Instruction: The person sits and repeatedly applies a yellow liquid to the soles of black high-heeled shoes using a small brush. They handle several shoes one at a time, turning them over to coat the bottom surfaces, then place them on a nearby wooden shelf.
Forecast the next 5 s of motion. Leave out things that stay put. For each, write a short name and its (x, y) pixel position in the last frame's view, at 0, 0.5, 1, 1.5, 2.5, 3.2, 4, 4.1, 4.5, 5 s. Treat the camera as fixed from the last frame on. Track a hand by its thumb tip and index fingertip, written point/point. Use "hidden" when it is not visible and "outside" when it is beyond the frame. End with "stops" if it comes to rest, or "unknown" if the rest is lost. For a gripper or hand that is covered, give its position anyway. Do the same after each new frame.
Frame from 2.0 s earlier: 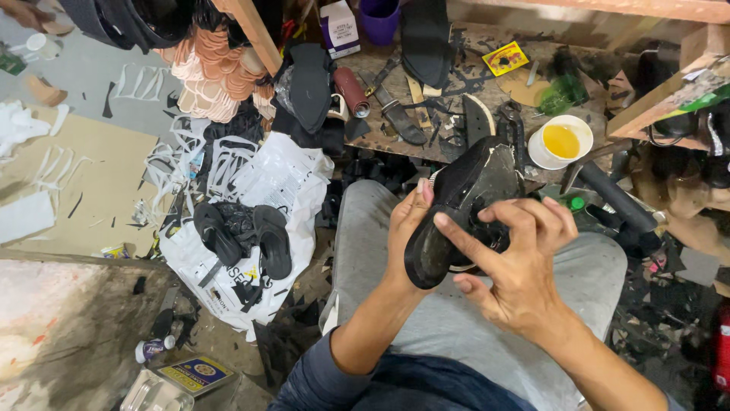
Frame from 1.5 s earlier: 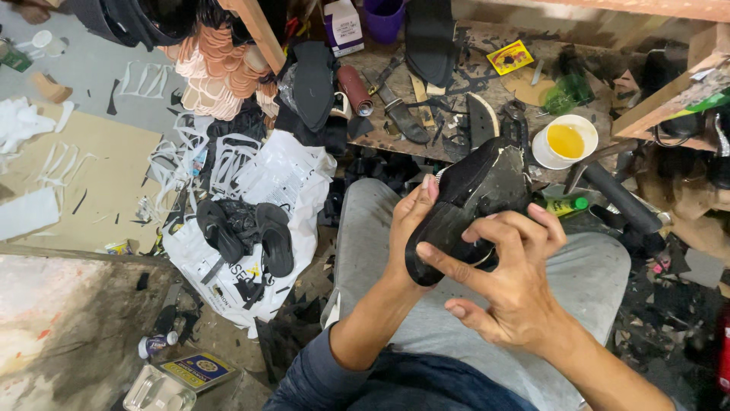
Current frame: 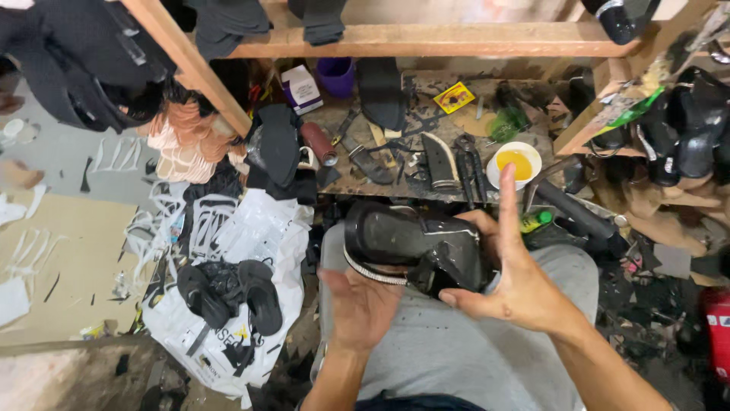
black pointed slingback shoe with rhinestone band: (416, 245) (368, 273) (404, 289) (426, 292) (412, 298) (413, 271) (416, 284) stops
left hand: (332, 263)/(381, 227) (326, 240)/(360, 226) (366, 244)/(393, 229) (391, 247)/(410, 229) (384, 247)/(401, 236) (376, 242)/(383, 239) (391, 246)/(395, 242) (390, 247)/(394, 242) stops
right hand: (448, 298)/(512, 168) (476, 195)/(491, 158) (489, 190)/(489, 186) (467, 242)/(423, 196) (463, 249)/(406, 247) (468, 250)/(413, 240) (477, 252)/(413, 250) (476, 251)/(415, 256) (471, 261)/(414, 274) (484, 237)/(429, 222)

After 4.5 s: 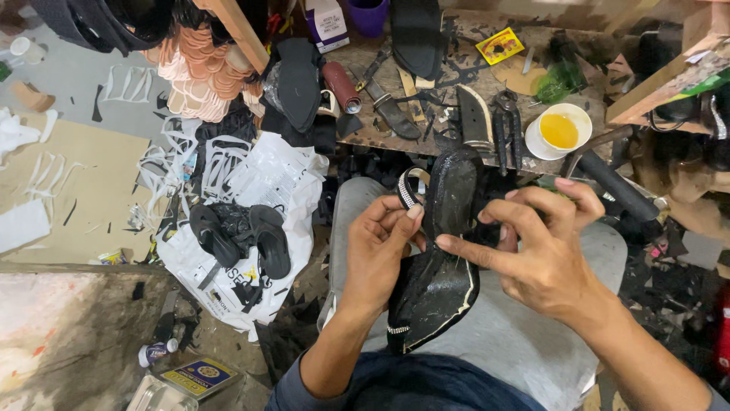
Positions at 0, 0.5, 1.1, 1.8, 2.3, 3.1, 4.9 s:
black pointed slingback shoe with rhinestone band: (439, 251) (441, 256) (416, 215) (399, 220) (403, 220) (419, 222) outside
left hand: (417, 212)/(421, 207) (418, 215)/(423, 209) (400, 190)/(400, 186) (355, 206)/(398, 181) (362, 220)/(398, 189) (393, 203)/(421, 199) outside
right hand: (506, 233)/(443, 242) (525, 209)/(466, 187) (490, 232)/(504, 158) (511, 222)/(520, 160) (538, 134)/(573, 130) (443, 270)/(425, 230) (583, 226)/(573, 221)

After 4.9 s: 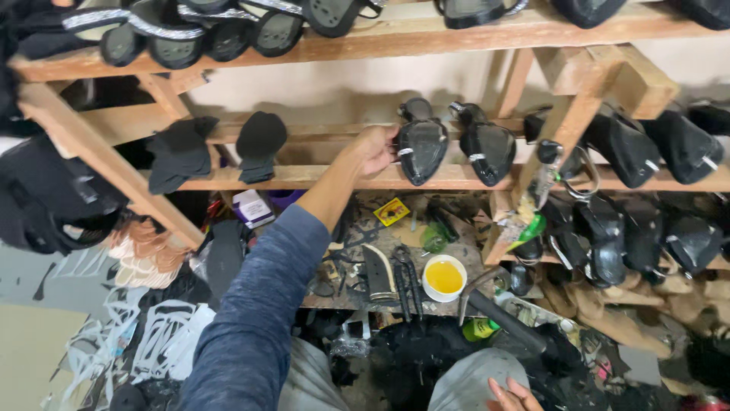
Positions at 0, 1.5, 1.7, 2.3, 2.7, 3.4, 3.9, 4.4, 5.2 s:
black pointed slingback shoe with rhinestone band: (421, 143) (409, 145) (409, 145) (418, 143) (427, 145) (432, 144) (429, 158) stops
black pointed slingback shoe with rhinestone band: (473, 11) (473, 11) (473, 11) (473, 11) (473, 11) (473, 11) (473, 11) (473, 11) (389, 384)
right hand: (490, 364)/(486, 358) (421, 384)/(424, 367) (418, 401)/(426, 372) (449, 391)/(443, 370) (458, 390)/(451, 368) (448, 388)/(440, 366) (441, 385)/(432, 363) outside/(452, 398) outside/(513, 405)

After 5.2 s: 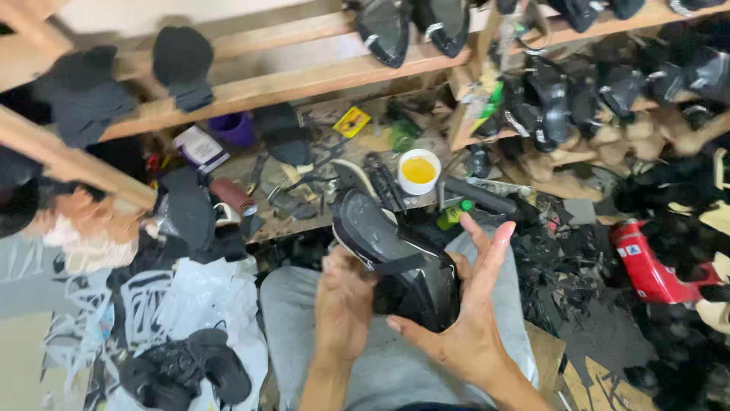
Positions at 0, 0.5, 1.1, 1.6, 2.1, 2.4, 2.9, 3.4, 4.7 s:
black pointed slingback shoe with rhinestone band: (399, 253) (321, 331) (311, 336) (341, 311) (338, 314) (337, 314) (338, 315) (344, 319) (331, 317)
left hand: (335, 266)/(352, 239) (283, 296)/(323, 268) (280, 304)/(314, 285) (311, 279)/(330, 268) (310, 282)/(324, 273) (308, 282)/(324, 272) (312, 280)/(326, 272) (316, 286)/(331, 274) (306, 325)/(335, 295)
right hand: (393, 318)/(516, 228) (397, 229)/(417, 180) (394, 185)/(403, 191) (382, 317)/(338, 277) (361, 339)/(331, 291) (358, 348)/(332, 299) (360, 344)/(337, 310) (365, 330)/(340, 310) (408, 180)/(409, 156)

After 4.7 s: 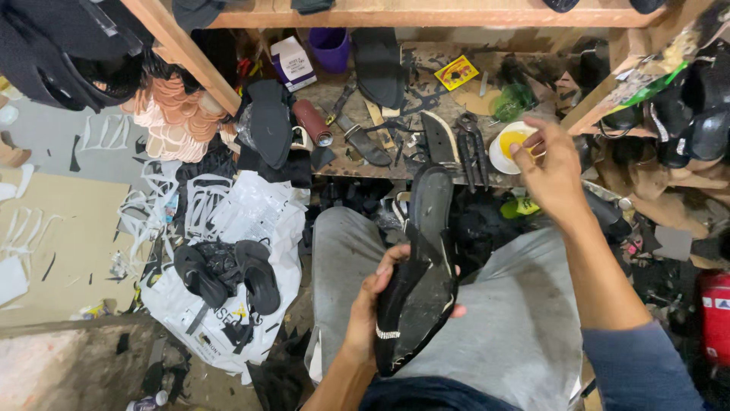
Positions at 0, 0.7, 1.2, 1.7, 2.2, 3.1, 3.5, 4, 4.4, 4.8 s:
black pointed slingback shoe with rhinestone band: (417, 274) (415, 232) (421, 240) (425, 243) (426, 241) (420, 248) (400, 227) (402, 231) (404, 227) (414, 234)
left hand: (383, 272)/(415, 251) (383, 244)/(406, 233) (392, 254)/(407, 248) (390, 255)/(406, 267) (389, 256)/(408, 264) (385, 248)/(412, 236) (398, 255)/(404, 271) (357, 242)/(404, 211) (445, 270)/(424, 232) (408, 251)/(414, 219)
right hand: (516, 153)/(525, 126) (500, 260)/(466, 219) (460, 276)/(440, 228) (459, 279)/(436, 235) (457, 289)/(440, 239) (433, 328)/(415, 284) (508, 149)/(512, 138) (507, 160)/(516, 146) (502, 168)/(533, 137) (499, 174)/(518, 158)

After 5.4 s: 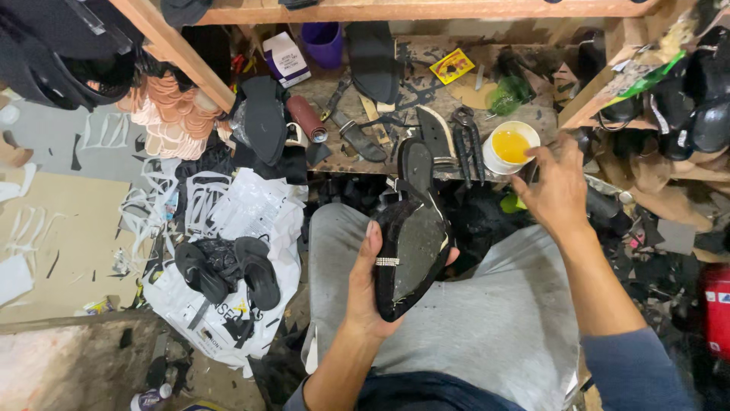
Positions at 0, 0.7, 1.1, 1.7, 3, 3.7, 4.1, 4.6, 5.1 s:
black pointed slingback shoe with rhinestone band: (411, 234) (430, 230) (431, 238) (423, 239) (586, 289) (589, 242) (489, 228) (388, 218) (389, 235)
left hand: (369, 225)/(420, 212) (394, 227)/(429, 215) (391, 231)/(431, 221) (382, 232)/(430, 221) (653, 44)/(617, 16) (499, 201)/(508, 178) (486, 296)/(487, 211) (408, 262)/(385, 202) (333, 216)/(386, 212)
right hand: (510, 181)/(525, 151) (450, 300)/(432, 224) (439, 304)/(426, 239) (458, 284)/(469, 227) (620, 319)/(658, 276) (634, 269)/(675, 229) (527, 231)/(535, 186) (509, 163)/(525, 138) (506, 151)/(507, 160)

